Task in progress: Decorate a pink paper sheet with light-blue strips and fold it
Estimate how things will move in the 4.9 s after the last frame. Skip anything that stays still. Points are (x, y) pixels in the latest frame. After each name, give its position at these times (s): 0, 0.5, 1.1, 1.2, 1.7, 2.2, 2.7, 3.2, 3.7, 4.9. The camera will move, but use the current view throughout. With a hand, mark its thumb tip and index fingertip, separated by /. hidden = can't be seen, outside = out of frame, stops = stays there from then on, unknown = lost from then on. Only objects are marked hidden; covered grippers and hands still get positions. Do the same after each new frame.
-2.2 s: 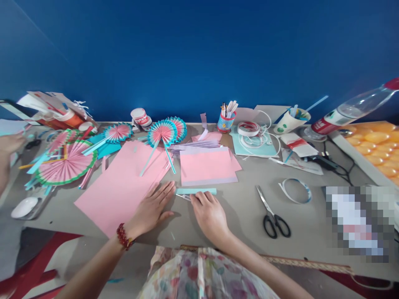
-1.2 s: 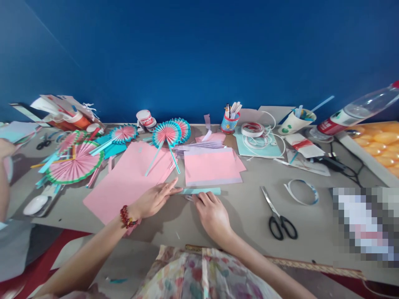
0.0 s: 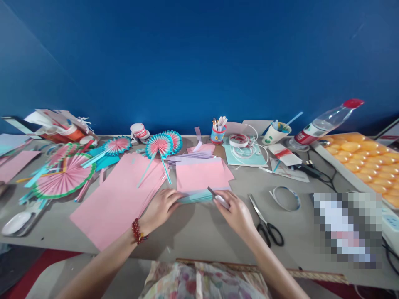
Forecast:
small craft knife: (219, 199) (214, 194) (213, 198) (214, 200) (207, 237) (230, 206) (222, 208) (222, 206) (221, 208) (218, 209)
folded light-blue paper strip: (196, 197) (196, 197) (196, 204) (197, 205) (183, 206) (191, 208) (189, 201) (190, 203) (190, 204) (184, 204)
left hand: (181, 203)/(186, 197) (181, 201)/(183, 195) (179, 203)/(184, 197) (178, 203)/(183, 199) (186, 211)/(183, 211) (180, 209)/(185, 209) (173, 203)/(184, 201) (189, 210)/(191, 200) (185, 207)/(192, 203) (197, 230)/(205, 208)
right hand: (219, 200)/(215, 195) (215, 198)/(213, 198) (216, 202)/(214, 204) (217, 204)/(214, 206) (206, 232)/(198, 234) (236, 209)/(228, 210) (229, 211)/(225, 209) (229, 208)/(227, 207) (229, 211)/(226, 210) (225, 212)/(220, 210)

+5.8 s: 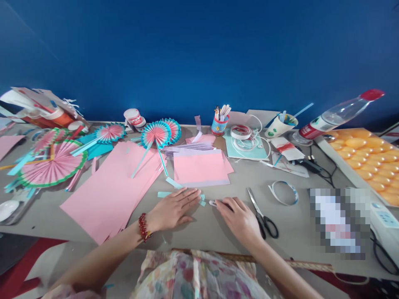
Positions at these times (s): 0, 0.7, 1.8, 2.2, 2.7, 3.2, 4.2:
small craft knife: (214, 203) (208, 203) (200, 202) (194, 203) (190, 204) (188, 203) (179, 202)
left hand: (194, 220)/(202, 199) (186, 218)/(194, 196) (176, 218)/(183, 195) (177, 219)/(183, 195) (176, 220)/(183, 195) (167, 217)/(173, 193) (153, 210)/(160, 193)
right hand: (221, 207)/(216, 202) (215, 207)/(210, 203) (206, 207)/(201, 204) (199, 207)/(196, 206) (196, 207)/(193, 206) (193, 206)/(191, 207) (186, 206)/(184, 207)

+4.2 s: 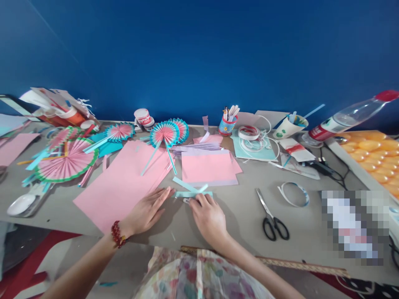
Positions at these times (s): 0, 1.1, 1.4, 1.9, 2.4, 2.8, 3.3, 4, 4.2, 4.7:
small craft knife: (188, 201) (180, 200) (174, 209) (231, 205) (234, 191) (234, 191) (233, 197) (232, 197) (231, 198) (257, 193)
folded light-blue paper strip: (190, 194) (192, 195) (191, 195) (192, 195) (200, 199) (201, 200) (202, 199) (206, 202) (207, 203) (221, 188)
light-blue paper strip: (190, 188) (190, 188) (190, 188) (190, 188) (200, 188) stops
left hand: (162, 208)/(170, 190) (156, 207)/(167, 186) (157, 206)/(166, 184) (178, 198)/(183, 189) (188, 197)/(189, 191) (187, 188)/(192, 186) (200, 202)/(199, 197) (203, 205)/(202, 200) (204, 205)/(203, 200) (203, 196)/(201, 198)
right hand: (194, 205)/(192, 206) (185, 206)/(184, 203) (179, 213)/(179, 212) (232, 206)/(228, 200) (240, 196)/(235, 192) (239, 196)/(233, 192) (237, 198)/(232, 197) (226, 204)/(223, 199) (225, 205)/(223, 201) (244, 198)/(241, 197)

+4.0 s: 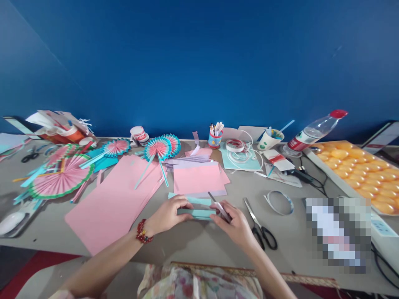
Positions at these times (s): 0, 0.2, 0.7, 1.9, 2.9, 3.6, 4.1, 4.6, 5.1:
small craft knife: (219, 208) (219, 208) (241, 203) (209, 205) (217, 209) (214, 215) stops
folded light-blue paper strip: (196, 213) (196, 214) (210, 199) (186, 210) (183, 208) stops
left hand: (192, 216)/(192, 212) (193, 216)/(193, 212) (191, 206)/(190, 209) (194, 216)/(195, 208) (191, 211)/(193, 208) (194, 230)/(202, 209) (196, 242)/(202, 211) stops
right hand: (213, 214)/(212, 210) (212, 215)/(211, 212) (229, 208)/(228, 207) (211, 213)/(207, 210) (226, 214)/(218, 208) (223, 218)/(216, 213) stops

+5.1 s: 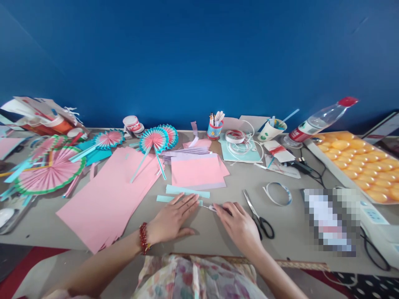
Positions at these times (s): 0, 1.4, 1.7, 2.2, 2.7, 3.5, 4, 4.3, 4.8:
small craft knife: (213, 208) (209, 209) (209, 210) (207, 210) (201, 210) (200, 210) (198, 209) (195, 210) (192, 209)
left hand: (195, 233)/(201, 203) (194, 232)/(200, 203) (190, 230)/(196, 202) (191, 231)/(196, 201) (191, 232)/(196, 202) (188, 228)/(192, 197) (181, 229)/(187, 201) (181, 229)/(187, 201) (174, 227)/(180, 199)
right hand: (222, 213)/(215, 206) (217, 216)/(210, 208) (217, 215)/(210, 208) (215, 217)/(208, 209) (209, 216)/(203, 207) (207, 215)/(202, 214) (206, 216)/(200, 213) (202, 216)/(197, 214) (200, 215)/(196, 216)

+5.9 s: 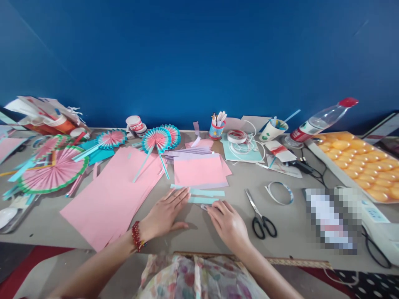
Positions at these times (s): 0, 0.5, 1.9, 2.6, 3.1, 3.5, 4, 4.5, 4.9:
small craft knife: (205, 207) (198, 207) (193, 206) (193, 206) (190, 205) (189, 205) (189, 206) (189, 205) (186, 215)
left hand: (190, 227)/(193, 195) (186, 228)/(190, 196) (172, 219)/(181, 196) unknown
right hand: (213, 211)/(208, 211) (206, 212)/(201, 211) (201, 211)/(198, 213) (200, 211)/(197, 214) (196, 209)/(194, 212) (196, 210)/(192, 211) (194, 209)/(191, 209) (196, 210)/(193, 211) (194, 214)/(192, 219)

